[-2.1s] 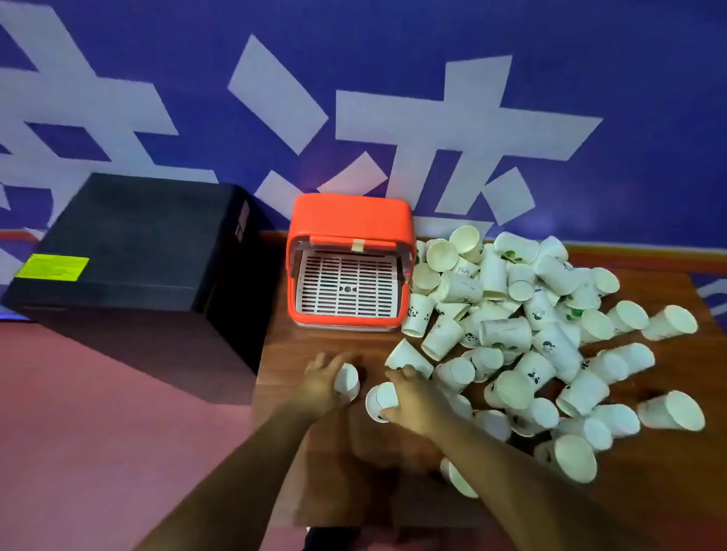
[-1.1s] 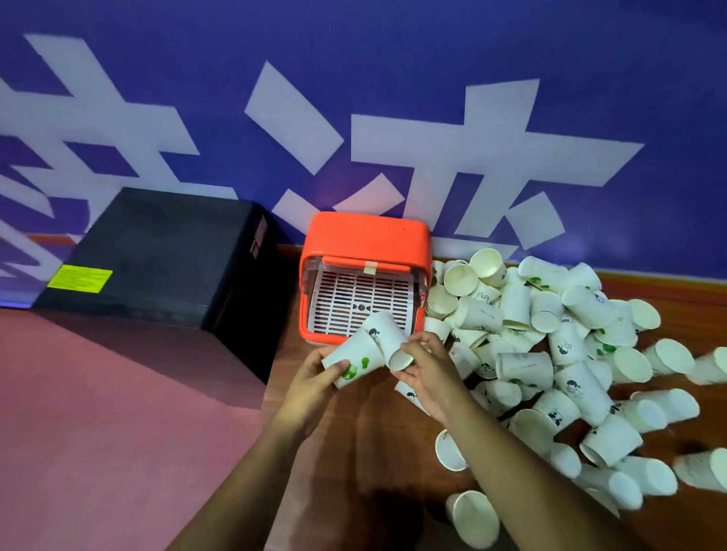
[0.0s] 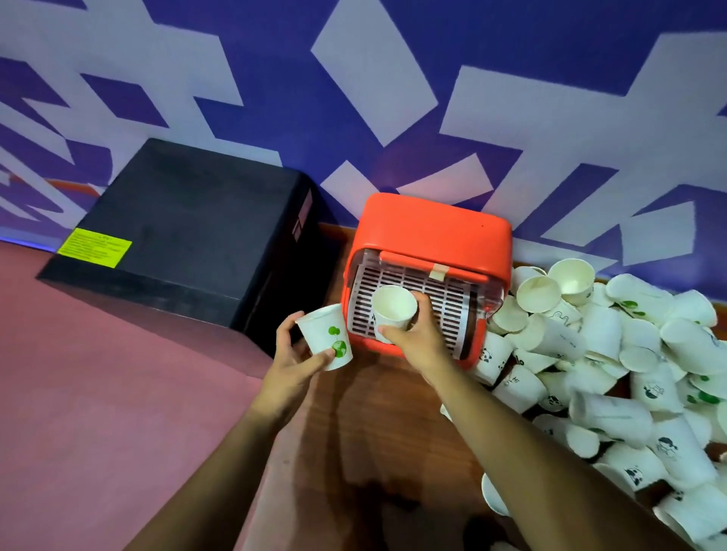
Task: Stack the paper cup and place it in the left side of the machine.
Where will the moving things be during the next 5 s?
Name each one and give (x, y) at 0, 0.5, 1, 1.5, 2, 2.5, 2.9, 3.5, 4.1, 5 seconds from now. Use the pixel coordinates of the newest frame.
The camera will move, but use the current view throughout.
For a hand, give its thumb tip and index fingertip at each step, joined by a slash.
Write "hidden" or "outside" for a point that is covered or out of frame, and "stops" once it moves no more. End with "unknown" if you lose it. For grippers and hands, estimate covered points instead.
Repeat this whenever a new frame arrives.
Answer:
white paper cup with green leaf print: (326, 336) (335, 319) (378, 301) (380, 312) (371, 312) (371, 312) (371, 312) (371, 312) hidden hidden
white paper cup with black print: (393, 311) (378, 312) hidden hidden hidden hidden hidden hidden hidden hidden
white paper cup with panda print: (446, 411) (446, 411) (446, 411) (446, 411) (446, 411) (474, 422) (470, 406) (417, 358) (371, 309) hidden
white paper cup with percent sign: (566, 435) (566, 435) (566, 435) (566, 435) (566, 435) (527, 449) (534, 443) (473, 415) (438, 341) (379, 307)
left hand: (337, 356)/(308, 312) (344, 343)/(320, 300) (381, 330)/(375, 291) (373, 331)/(369, 297) (372, 343)/(370, 325) (454, 430)/(476, 390) (476, 437)/(464, 390) (441, 380)/(394, 362) (381, 328)/(367, 284) (365, 318)/(362, 284)
right hand: (377, 330)/(400, 298) (376, 334)/(394, 289) (390, 310)/(393, 282) (384, 329)/(394, 298) (436, 350)/(442, 325) (527, 445)/(538, 415) (537, 444)/(544, 414) (469, 427)/(465, 390) (429, 353)/(444, 323) (363, 327)/(384, 291)

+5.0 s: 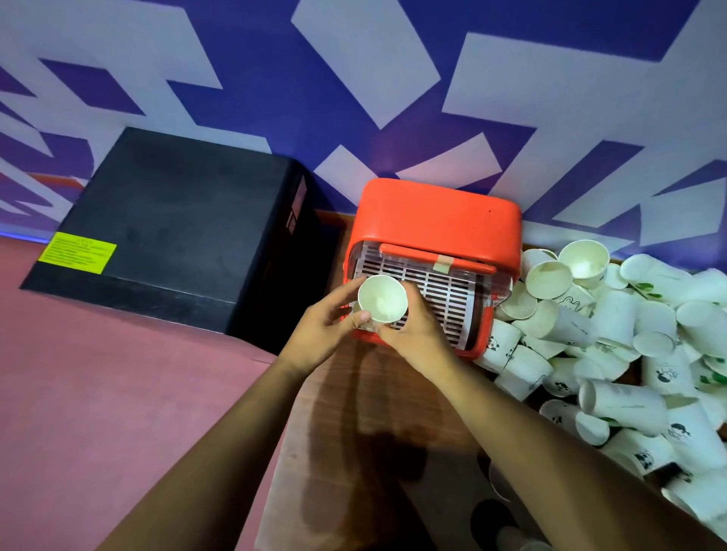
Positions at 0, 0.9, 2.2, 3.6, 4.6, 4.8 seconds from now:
white paper cup with line drawing: (524, 373) hidden (485, 380) (376, 298) hidden hidden
white paper cup with panda print: (499, 345) (496, 348) (513, 354) (462, 327) (379, 306) (376, 308)
left hand: (368, 315)/(363, 278) (393, 348)/(396, 330) (510, 395)/(487, 354) (389, 324)/(368, 280) (360, 305)/(368, 291) (355, 305)/(362, 290)
right hand: (367, 324)/(387, 285) (489, 352)/(493, 330) (535, 352)/(537, 335) (459, 336)/(491, 297) (365, 327)/(388, 278) (372, 332)/(388, 284)

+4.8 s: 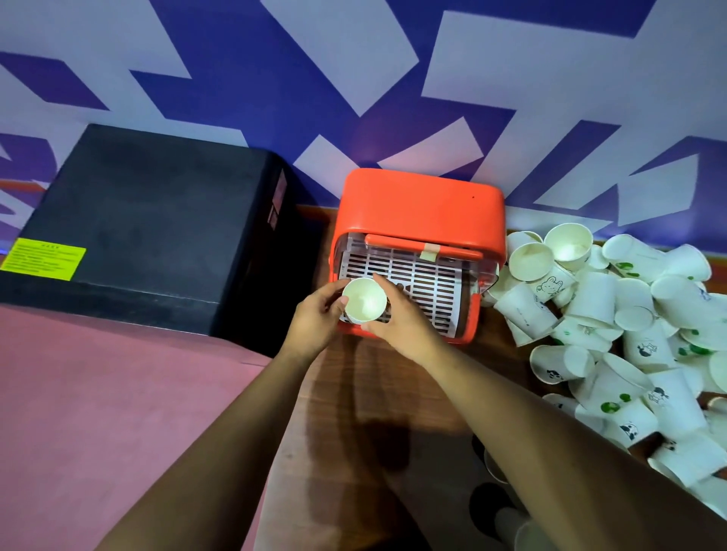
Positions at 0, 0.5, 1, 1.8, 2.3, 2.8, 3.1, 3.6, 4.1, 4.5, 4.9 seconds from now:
white paper cup with black print: (563, 491) (563, 491) (563, 491) (540, 382) (502, 363) (372, 313) (366, 293) (354, 303) hidden hidden hidden
white paper cup with green logo: (613, 386) (613, 386) (613, 386) (615, 381) (572, 363) (457, 338) (456, 323) (381, 288) (366, 298) (363, 291) (363, 291)
left hand: (343, 299)/(350, 283) (374, 329)/(377, 323) (498, 432)/(497, 445) (553, 394)/(537, 370) (502, 381)/(483, 321) (384, 321)/(337, 280) (380, 312)/(359, 269) (341, 306)/(346, 285) (345, 304)/(350, 290) (341, 330)/(341, 326) outside/(507, 493)
right hand: (362, 325)/(376, 276) (469, 348)/(472, 319) (550, 448)/(544, 450) (612, 394)/(635, 368) (592, 369)/(597, 377) (460, 336)/(474, 301) (459, 321)/(477, 291) (371, 312)/(398, 265) (356, 319)/(375, 276) (430, 347)/(436, 318) (595, 519)/(590, 476)

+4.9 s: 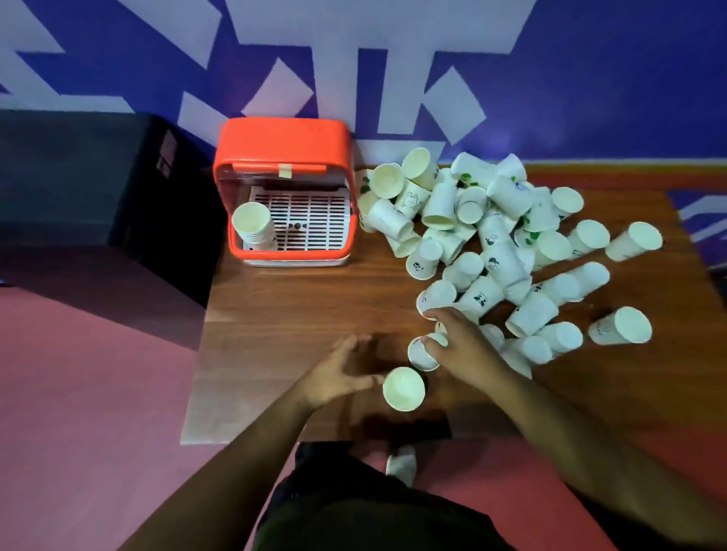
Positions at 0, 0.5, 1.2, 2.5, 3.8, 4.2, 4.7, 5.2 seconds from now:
white paper cup with line drawing: (403, 389) (400, 388) (337, 357) (197, 227) hidden hidden hidden hidden
white paper cup with percent sign: (424, 353) (421, 348) (391, 334) (269, 230) (253, 201) (249, 207) (256, 218) (253, 218)
left hand: (382, 383)/(371, 346) (414, 412)/(394, 372) (350, 370)/(326, 340) (198, 223)/(192, 208) (228, 197)/(227, 178) (228, 210)/(231, 191) (239, 223)/(237, 205) (333, 249)/(334, 243)
right hand: (423, 339)/(423, 315) (436, 371)/(427, 333) (398, 343)/(411, 318) (260, 230)/(268, 196) (245, 222)/(256, 188) (234, 216)/(253, 193) (252, 228)/(277, 206) (417, 251)/(427, 231)

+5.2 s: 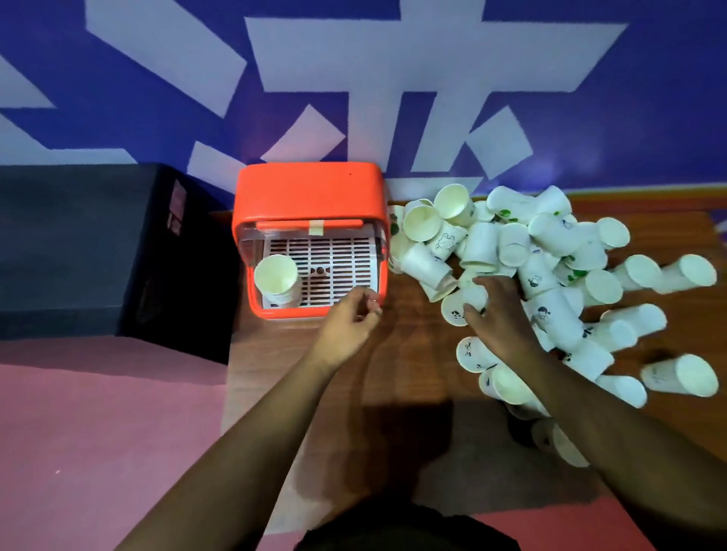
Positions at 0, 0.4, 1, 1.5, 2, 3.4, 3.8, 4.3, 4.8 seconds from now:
white paper cup with blue print: (426, 266) (424, 262) (423, 277) (371, 333) (289, 373) (222, 289) (266, 260) (272, 272) (271, 274)
white paper cup with black print: (462, 304) (465, 305) (464, 317) (321, 378) (322, 364) (255, 272) hidden hidden hidden
left hand: (374, 314)/(376, 308) (437, 247)/(416, 267) (435, 269)/(426, 270) (376, 328)/(373, 323) (290, 372)/(293, 359) (226, 296)/(211, 275) (265, 280)/(251, 245) (268, 286)/(256, 256) (309, 329)/(305, 320)
right hand: (467, 310)/(475, 286) (476, 289)/(489, 281) (463, 300)/(460, 285) (430, 331)/(429, 322) (329, 366)/(331, 366) (271, 280)/(281, 253) (277, 270)/(274, 236) (278, 282)/(285, 251) (381, 302)/(383, 286)

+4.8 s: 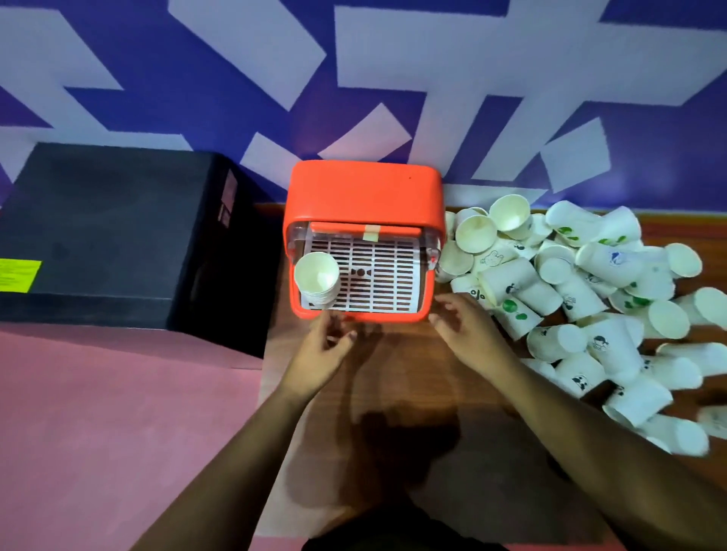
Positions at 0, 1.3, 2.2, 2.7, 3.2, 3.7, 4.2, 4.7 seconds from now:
white paper cup: (476, 233) (502, 230) (314, 271) (315, 272) (319, 268) hidden hidden hidden
white paper cup: (511, 215) (542, 214) (422, 271) (376, 266) (336, 241) (319, 264) (314, 265) (313, 274)
left hand: (353, 337)/(349, 328) (508, 257)/(499, 221) (339, 293)/(299, 259) (328, 292)/(303, 249) (311, 286)/(307, 263) (301, 278)/(308, 263) (296, 274)/(303, 256) (301, 272)/(305, 256)
right hand: (431, 317)/(433, 299) (542, 230)/(548, 230) (415, 283)/(428, 232) (367, 282)/(386, 243) (328, 260)/(352, 215) (317, 283)/(334, 244) (314, 288)/(331, 249) (328, 279)/(336, 259)

